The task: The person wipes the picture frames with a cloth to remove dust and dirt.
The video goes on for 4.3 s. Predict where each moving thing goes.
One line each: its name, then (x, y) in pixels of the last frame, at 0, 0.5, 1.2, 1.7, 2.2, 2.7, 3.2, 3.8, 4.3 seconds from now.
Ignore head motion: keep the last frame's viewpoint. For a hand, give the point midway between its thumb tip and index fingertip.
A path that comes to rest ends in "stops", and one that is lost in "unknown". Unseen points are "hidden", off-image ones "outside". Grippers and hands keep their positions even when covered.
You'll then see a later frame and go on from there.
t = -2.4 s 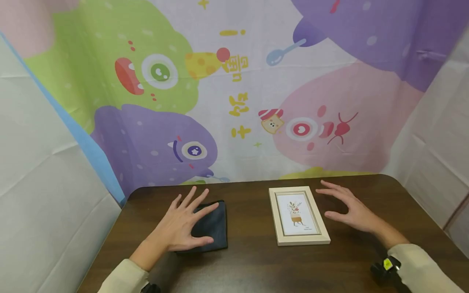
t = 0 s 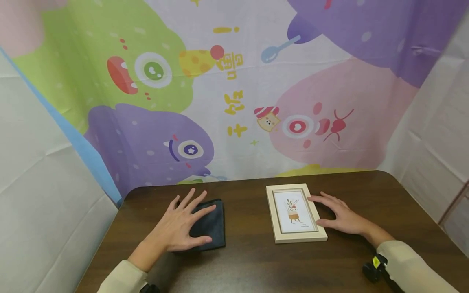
dark blue-gray cloth: (207, 225) (207, 225) (207, 225) (207, 225) (204, 223) (204, 221) (206, 219) (209, 207) (214, 192)
left hand: (213, 218) (212, 220) (210, 224) (209, 231) (206, 230) (205, 222) (203, 213) (207, 199) (212, 186)

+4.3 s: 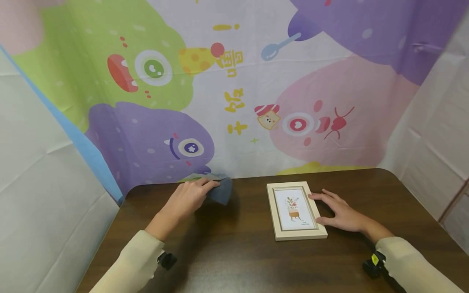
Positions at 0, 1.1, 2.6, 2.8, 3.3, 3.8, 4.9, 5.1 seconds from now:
dark blue-gray cloth: (215, 190) (243, 181) (271, 181) (273, 183) (276, 182) (282, 180) (294, 179) (294, 179)
left hand: (212, 184) (240, 175) (265, 180) (267, 184) (270, 181) (279, 178) (293, 180) (291, 180)

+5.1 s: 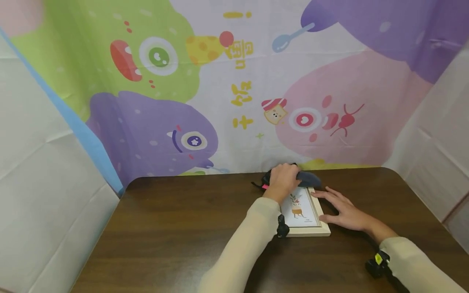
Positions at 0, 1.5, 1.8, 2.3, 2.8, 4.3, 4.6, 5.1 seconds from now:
dark blue-gray cloth: (297, 176) (296, 175) (301, 176) (301, 176) (297, 175) (286, 172) (288, 173) (302, 176)
left hand: (294, 177) (293, 177) (297, 176) (298, 176) (294, 175) (279, 169) (283, 169) (298, 173)

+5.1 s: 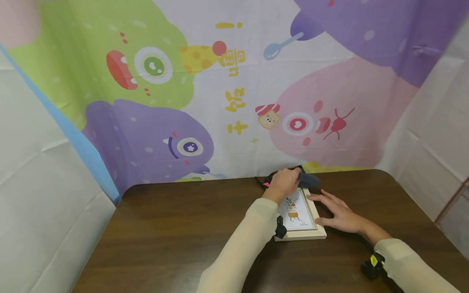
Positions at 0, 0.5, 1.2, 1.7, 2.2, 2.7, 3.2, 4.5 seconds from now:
dark blue-gray cloth: (298, 179) (297, 179) (279, 176) (282, 176) (297, 179) (300, 180) (294, 179) (273, 178)
left hand: (294, 176) (293, 177) (275, 173) (277, 174) (294, 177) (298, 179) (291, 178) (266, 175)

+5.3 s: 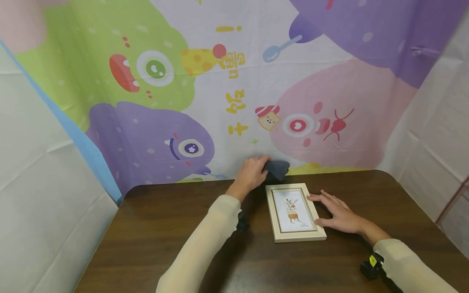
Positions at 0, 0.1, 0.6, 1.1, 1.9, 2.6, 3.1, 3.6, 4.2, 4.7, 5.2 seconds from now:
dark blue-gray cloth: (270, 169) (271, 169) (280, 184) (289, 182) (297, 182) (290, 182) (288, 175) (275, 171) (275, 184) (277, 190) (276, 196)
left hand: (266, 164) (267, 165) (275, 187) (287, 182) (292, 183) (286, 183) (282, 173) (271, 165) (269, 181) (271, 195) (273, 203)

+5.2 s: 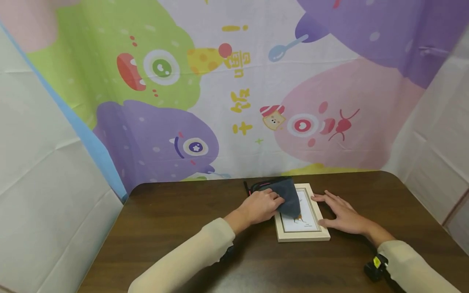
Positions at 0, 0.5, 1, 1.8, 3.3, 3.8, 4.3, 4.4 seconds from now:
dark blue-gray cloth: (279, 195) (281, 213) (285, 223) (282, 201) (286, 223) (284, 217) (282, 194) (281, 193)
left hand: (277, 202) (280, 221) (282, 232) (279, 203) (283, 233) (282, 224) (278, 199) (277, 198)

